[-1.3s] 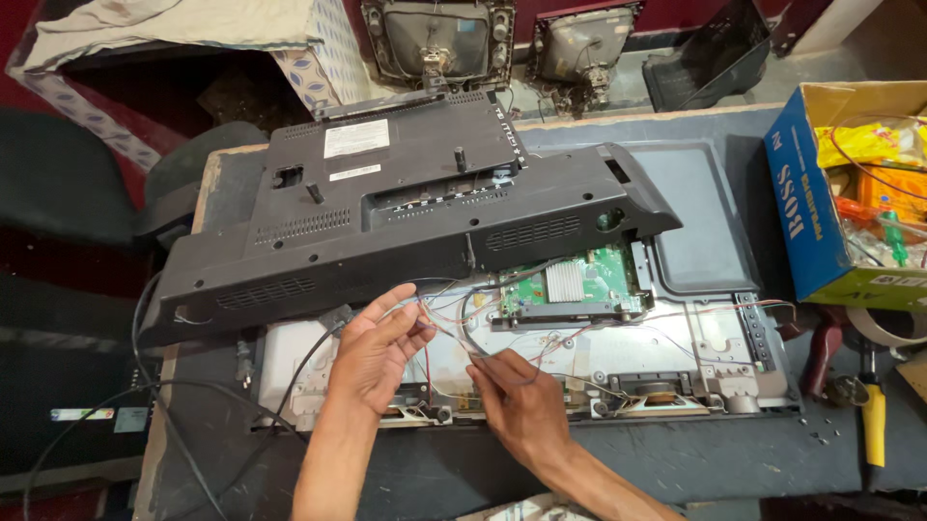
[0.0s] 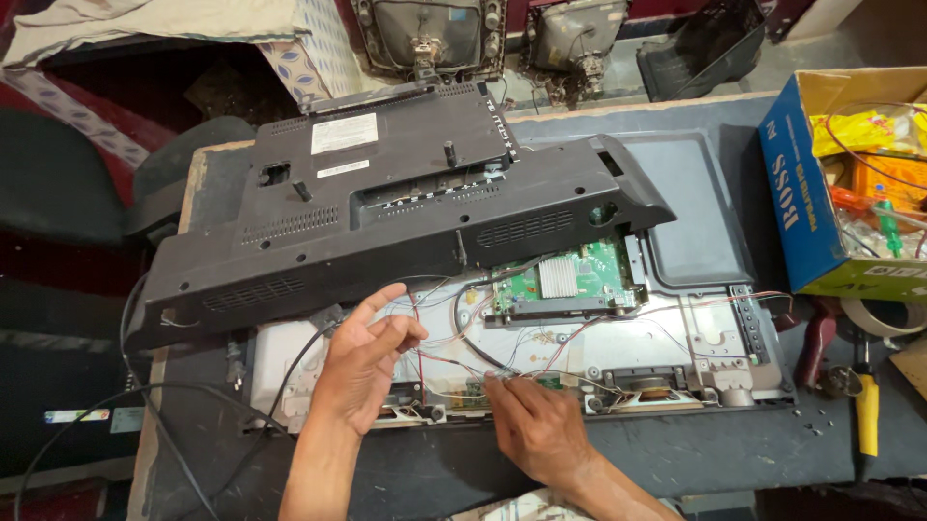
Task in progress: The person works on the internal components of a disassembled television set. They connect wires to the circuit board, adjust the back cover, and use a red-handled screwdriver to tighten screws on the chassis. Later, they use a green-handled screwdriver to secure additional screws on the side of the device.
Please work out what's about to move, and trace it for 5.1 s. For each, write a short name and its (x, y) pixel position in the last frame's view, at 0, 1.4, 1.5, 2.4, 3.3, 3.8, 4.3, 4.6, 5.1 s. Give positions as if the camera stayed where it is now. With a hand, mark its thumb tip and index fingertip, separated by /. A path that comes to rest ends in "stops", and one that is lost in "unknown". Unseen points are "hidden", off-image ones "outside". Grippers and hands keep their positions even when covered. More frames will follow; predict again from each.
thin red and blue wire bundle: (507, 370) (521, 369) (524, 365) (537, 342) stops
left hand: (401, 321)/(402, 290) (358, 312)/(357, 280) (354, 313)/(354, 280) (330, 306)/(329, 284) (396, 340)/(389, 330) (383, 320)/(373, 325) (375, 316)/(369, 325) (394, 334)/(379, 336) (387, 330)/(373, 333)
right hand: (499, 402)/(488, 376) (556, 380)/(535, 352) (617, 367)/(591, 328) (701, 352)/(690, 343) (695, 357)/(684, 346) (696, 360)/(685, 346) (693, 351)/(687, 349) (682, 354)/(678, 341) (633, 347)/(629, 324)

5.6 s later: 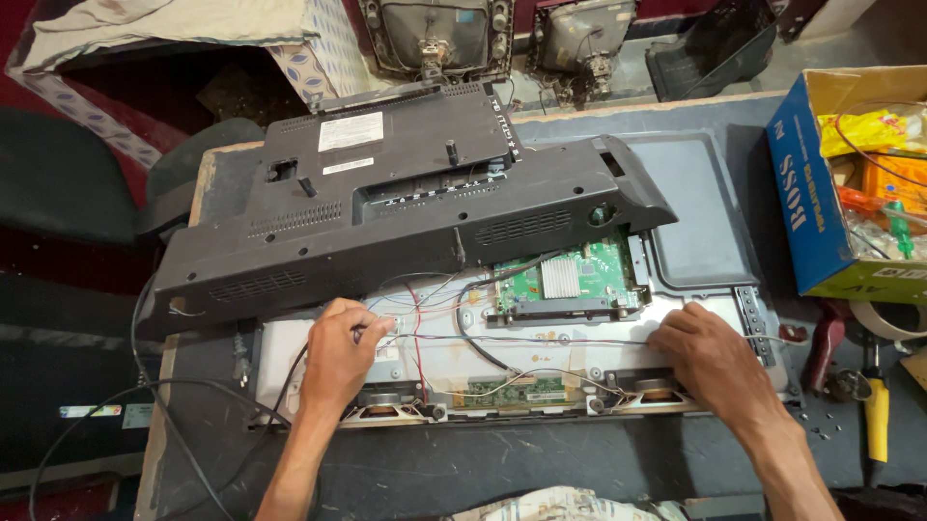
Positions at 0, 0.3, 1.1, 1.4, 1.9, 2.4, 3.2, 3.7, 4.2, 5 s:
left hand: (389, 323)/(379, 326) (390, 325)/(379, 332) (463, 312)/(467, 289) (468, 310)/(475, 305) (468, 320)/(462, 287) (456, 313)/(463, 291) (471, 310)/(469, 294) (461, 301)/(469, 294) (463, 320)/(469, 291) (469, 303)/(466, 288)
right hand: (679, 358)/(653, 338) (667, 344)/(659, 335) (652, 348)/(647, 336) (644, 348)/(642, 336) (611, 348)/(603, 331) (585, 344)/(582, 325) (500, 310)/(491, 287) (495, 309)/(486, 298) (494, 307)/(492, 298) (482, 306)/(487, 294)

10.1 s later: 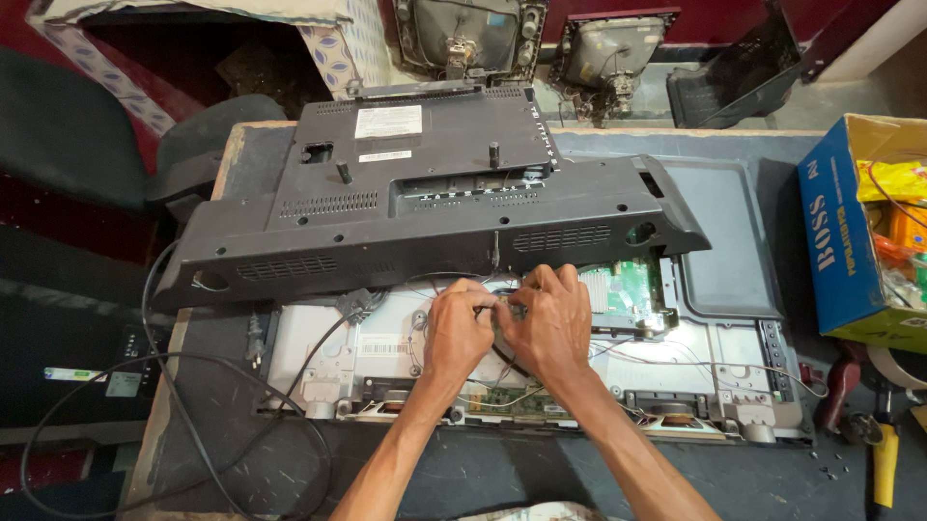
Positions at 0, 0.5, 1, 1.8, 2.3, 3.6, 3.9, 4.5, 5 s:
right hand: (501, 306)/(512, 299) (506, 304)/(505, 300) (508, 314)/(507, 304) (528, 306)/(515, 295) (511, 309)/(514, 293) (513, 300)/(511, 294) stops

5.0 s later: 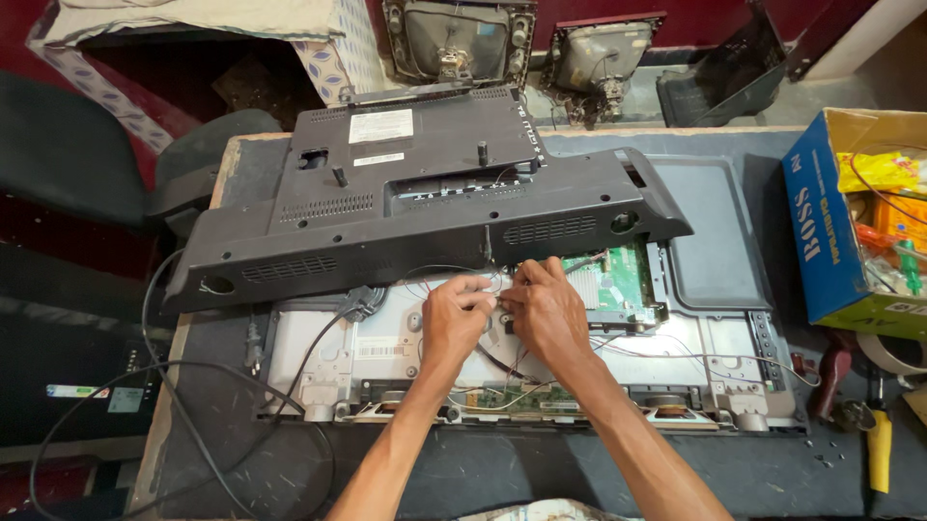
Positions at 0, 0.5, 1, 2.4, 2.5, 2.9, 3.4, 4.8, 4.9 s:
left hand: (489, 304)/(488, 288) (481, 303)/(482, 287) (490, 305)/(492, 296) (401, 359)/(392, 292) (392, 352)/(394, 297) (392, 363)/(431, 309) (432, 380)/(463, 340) (474, 403)/(497, 373) (454, 400)/(493, 368)
right hand: (510, 302)/(504, 296) (502, 305)/(498, 293) (579, 282)/(574, 264) (530, 384)/(495, 345) (522, 389)/(485, 347) (484, 392)/(461, 351) (558, 409)/(510, 355) (739, 367)/(735, 338) (717, 369)/(709, 343)

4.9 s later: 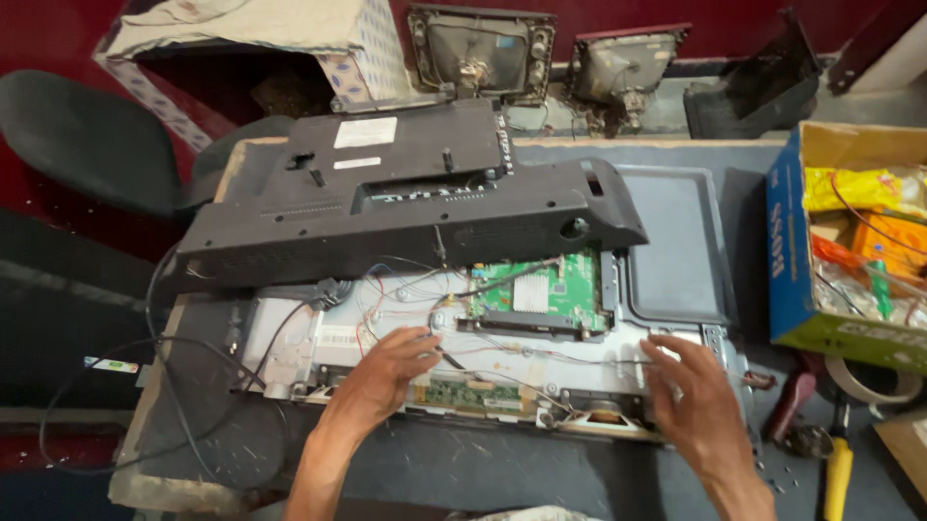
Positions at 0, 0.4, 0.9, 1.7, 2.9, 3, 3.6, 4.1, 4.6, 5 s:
black plastic TV back cover: (398, 207) (398, 207) (398, 207) (398, 207) (398, 201) (397, 200) (388, 182) (411, 178) (404, 185) (400, 199)
left hand: (397, 385)/(435, 358) (398, 391)/(425, 378) (265, 367)/(244, 338) (251, 351)/(233, 322) (241, 367)/(239, 348) (240, 368)/(236, 348) (240, 373)/(238, 356) (347, 343)/(346, 314) (372, 271)/(376, 271) (338, 338)/(341, 300)
right hand: (650, 375)/(644, 348) (623, 367)/(616, 336) (606, 361)/(599, 323) (398, 270)/(380, 200) (364, 252)/(376, 214) (363, 251)/(381, 218) (379, 200)/(388, 164) (405, 193)/(417, 151) (405, 212)/(416, 166) (394, 244)/(404, 195)

